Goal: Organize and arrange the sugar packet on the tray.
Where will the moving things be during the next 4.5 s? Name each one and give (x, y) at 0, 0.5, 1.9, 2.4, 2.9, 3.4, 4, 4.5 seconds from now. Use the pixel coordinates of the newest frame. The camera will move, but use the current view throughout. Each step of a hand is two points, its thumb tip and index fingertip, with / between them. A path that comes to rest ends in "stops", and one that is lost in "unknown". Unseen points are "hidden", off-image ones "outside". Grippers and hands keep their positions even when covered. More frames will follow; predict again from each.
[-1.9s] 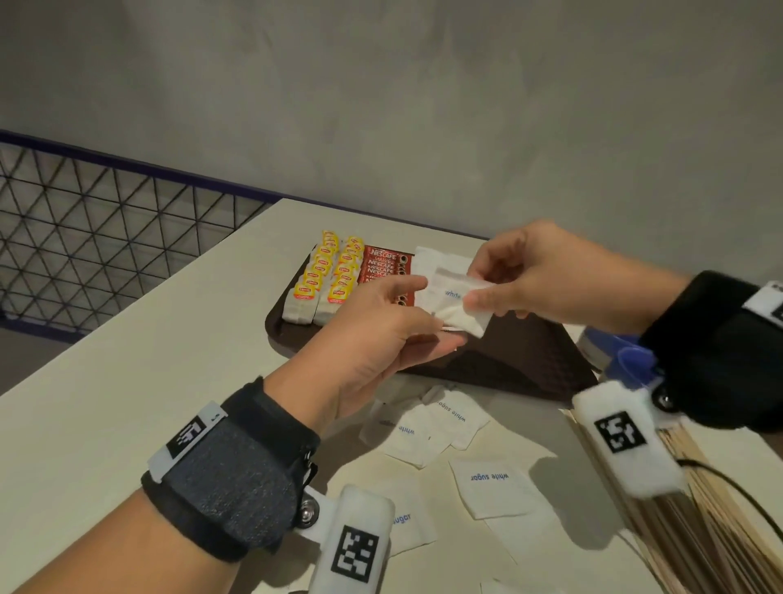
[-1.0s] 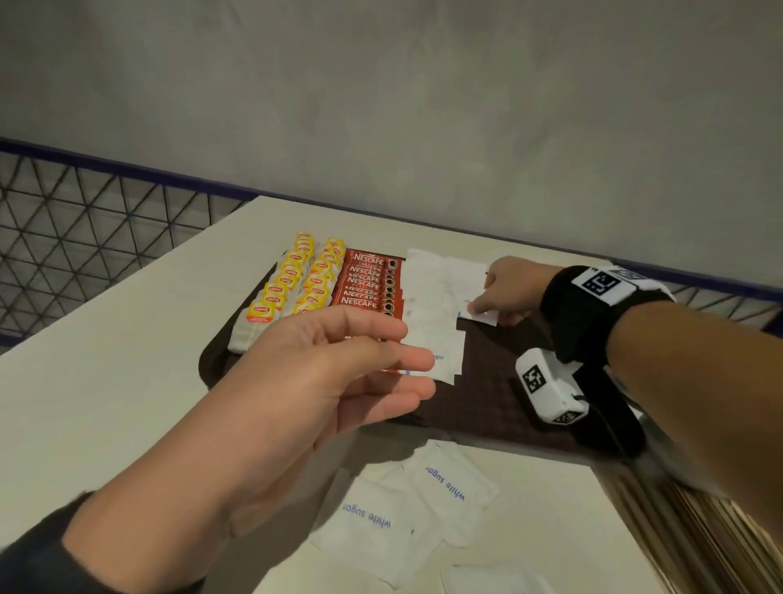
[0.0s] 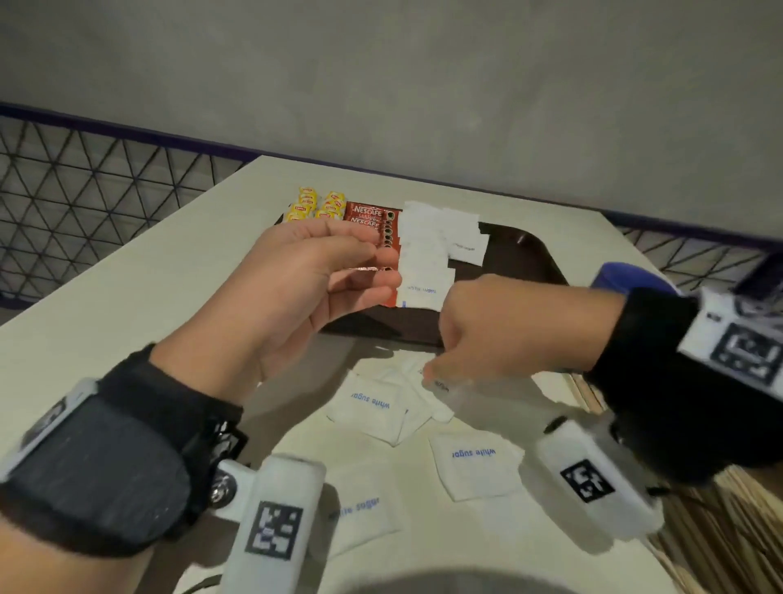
white sugar packets: (431, 385) (454, 382) (473, 287) (464, 298) (501, 221) (471, 253) (467, 254) (458, 246)
left hand: (370, 254)/(377, 241) (385, 254)/(390, 258) (443, 300)/(454, 297) (444, 314)/(456, 294) (413, 274)/(417, 264) (400, 266)/(409, 261) (395, 264)/(404, 261) (346, 221)/(352, 214)
right hand: (420, 370)/(468, 368) (442, 397)/(469, 371) (488, 288)/(481, 276) (485, 294)/(483, 275) (509, 234)/(523, 216) (470, 264)/(484, 257) (465, 262)/(481, 248) (397, 345)/(444, 358)

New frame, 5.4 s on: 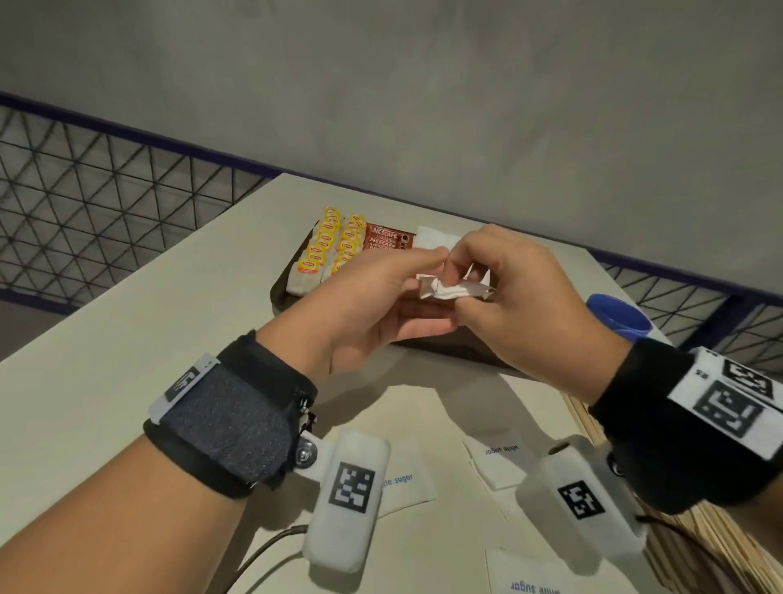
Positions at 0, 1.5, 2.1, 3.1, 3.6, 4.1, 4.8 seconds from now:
white sugar packets: (455, 289) (519, 250) (479, 287) stops
white sugar packet: (504, 457) (504, 457) (504, 457) (504, 457) (504, 457) (487, 485) (442, 357)
white sugar packet: (529, 576) (529, 576) (529, 576) (529, 576) (529, 576) (507, 468) (493, 335)
left hand: (444, 255)/(461, 273) (428, 311)/(440, 277) (454, 318)/(463, 306) (453, 316)/(459, 308) (447, 298)/(451, 285) (441, 300)/(449, 286) (466, 312)/(462, 313)
right hand: (462, 299)/(450, 287) (518, 245)/(529, 244) (483, 286)/(489, 280) (468, 294)/(483, 282) (469, 316)/(464, 290) (498, 527)/(492, 457) (464, 351)/(449, 336)

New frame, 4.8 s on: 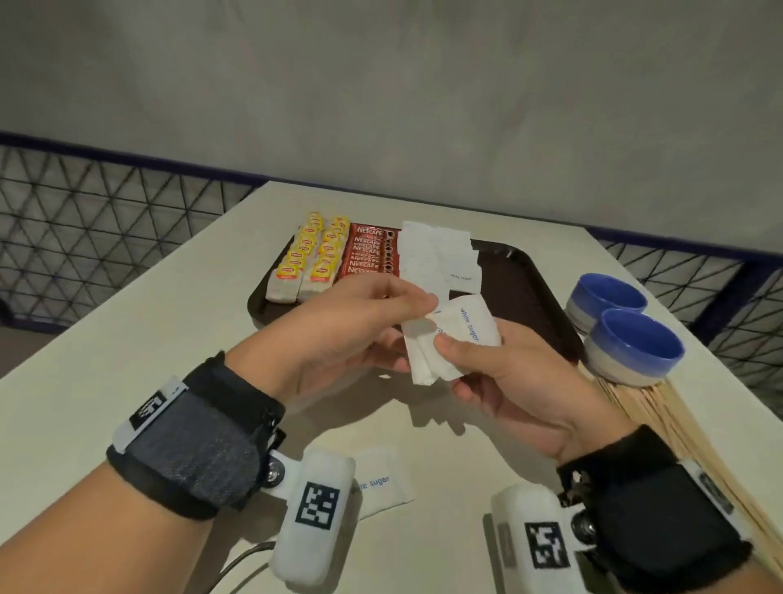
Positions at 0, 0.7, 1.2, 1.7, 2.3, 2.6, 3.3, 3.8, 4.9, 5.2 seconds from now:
white sugar packet: (422, 352) (388, 332) (382, 325) (391, 354) (388, 328) (380, 316) (390, 301) (384, 268) (408, 294) (393, 285)
white sugar packet: (465, 326) (449, 314) (459, 309) (469, 306) (495, 251) (479, 286) (467, 291) (465, 284) (465, 284) hidden
white sugar packet: (379, 481) (379, 481) (379, 481) (379, 481) (379, 481) (379, 481) (379, 481) (375, 481) (456, 305) (461, 298)
left hand: (435, 305)/(434, 305) (421, 305)/(430, 307) (425, 272)/(426, 303) (443, 320)/(448, 329) (431, 275)/(424, 287) (397, 268)/(395, 281) (386, 285)/(384, 268) (354, 294)/(380, 254) (419, 286)/(428, 288) (425, 298)/(423, 287)
right hand: (437, 345)/(423, 330) (451, 324)/(432, 302) (467, 315)/(448, 314) (479, 314)/(472, 297) (501, 255)/(497, 249) (489, 287)/(486, 281) (458, 290)/(471, 271) (370, 512)/(396, 462) (434, 328)/(432, 309) (444, 323)/(438, 296)

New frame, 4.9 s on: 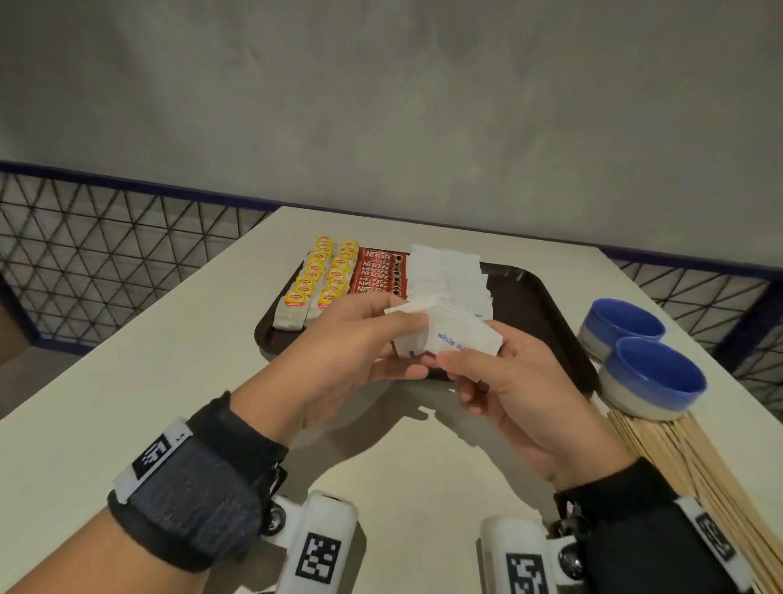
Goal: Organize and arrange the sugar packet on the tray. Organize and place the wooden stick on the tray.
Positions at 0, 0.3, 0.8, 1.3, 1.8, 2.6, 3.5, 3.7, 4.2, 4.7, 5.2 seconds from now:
white sugar packet: (414, 325) (398, 315) (419, 340) (437, 342) (441, 350) (486, 310) (480, 327) (481, 329) (475, 327) (473, 326) (490, 334)
white sugar packet: (462, 336) (467, 328) (442, 331) (443, 327) (442, 342) (488, 308) (480, 327) (481, 329) (475, 328) (473, 326) (490, 334)
bundle of wooden sticks: (691, 478) (691, 478) (691, 478) (691, 478) (691, 478) (691, 478) (691, 478) (691, 478) (691, 478) (691, 478) (781, 590)
left hand: (423, 319)/(433, 319) (429, 331)/(428, 318) (435, 323)/(452, 336) (430, 351)/(447, 310) (430, 357)/(443, 312) (424, 345)/(425, 306) (403, 320)/(412, 307) (403, 320)/(414, 308) (402, 320)/(411, 307) (410, 325)/(416, 315) (540, 387)/(542, 378)
right hand: (439, 362)/(437, 341) (450, 356)/(443, 329) (449, 369)/(459, 347) (465, 335)/(468, 305) (453, 350)/(452, 337) (492, 320)/(494, 301) (484, 329)/(495, 326) (479, 335)/(496, 323) (473, 335)/(489, 318) (481, 319)/(497, 300) (677, 534)/(730, 498)

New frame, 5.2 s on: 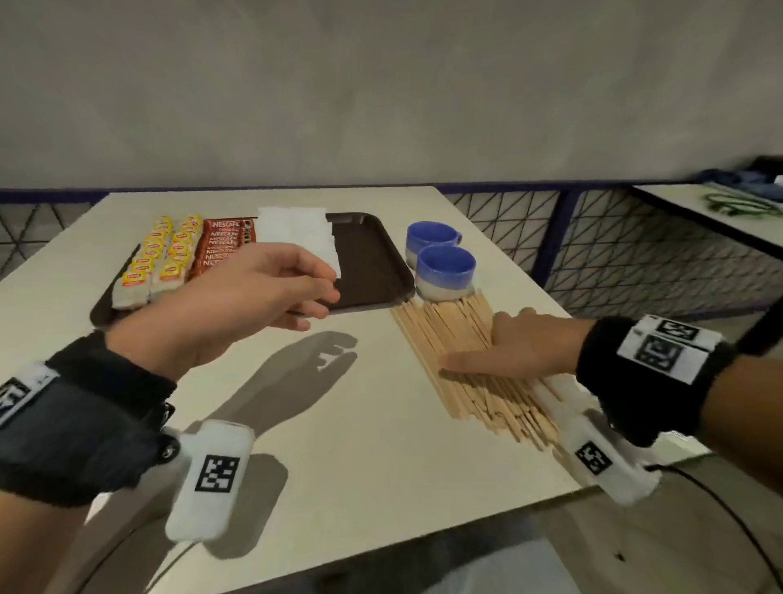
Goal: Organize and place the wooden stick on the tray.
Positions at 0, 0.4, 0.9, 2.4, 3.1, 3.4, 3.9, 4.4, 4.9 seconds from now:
bundle of wooden sticks: (477, 365) (489, 397) (422, 419) (391, 406) (390, 407) (392, 412) (372, 331) (369, 293) (416, 358)
left hand: (331, 288)/(335, 282) (405, 404)/(396, 356) (380, 418)/(389, 363) (392, 405)/(347, 402) (372, 412)/(361, 400) (356, 420)/(359, 403) (336, 315)/(311, 291) (361, 105)/(355, 121) (453, 169)/(447, 178)
right hand: (437, 360)/(492, 336) (445, 400)/(463, 363) (427, 419)/(400, 401) (384, 400)/(389, 386) (392, 392)/(387, 388) (394, 398)/(390, 397) (387, 360)/(381, 357) (329, 340)/(325, 316) (327, 377)/(345, 378)

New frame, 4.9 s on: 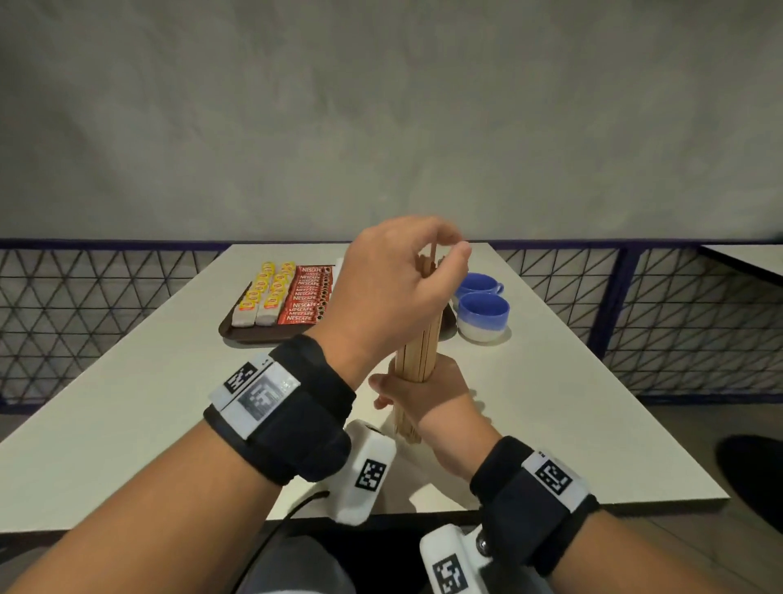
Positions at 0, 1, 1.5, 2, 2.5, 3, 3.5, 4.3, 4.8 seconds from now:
bundle of wooden sticks: (418, 343) (408, 370) (397, 368) (392, 364) (399, 260) (401, 269) (398, 276) (386, 259) (386, 259)
dark brown tray: (333, 303) (333, 303) (333, 303) (333, 303) (333, 303) (333, 303) (333, 303) (338, 299) (342, 273)
left hand: (458, 240)/(457, 244) (419, 278)/(435, 279) (415, 295)/(429, 319) (438, 320)/(422, 339) (386, 216)/(383, 249) (343, 291)/(335, 299) (339, 298)/(329, 301) (254, 345)/(258, 342) (261, 298)/(264, 300)
right hand: (375, 378)/(388, 382) (364, 396)/(374, 390) (360, 409)/(366, 402) (349, 414)/(366, 407) (399, 301)/(401, 288) (407, 297)/(411, 293) (395, 283)/(408, 278) (413, 331)/(404, 335) (407, 300)/(403, 298)

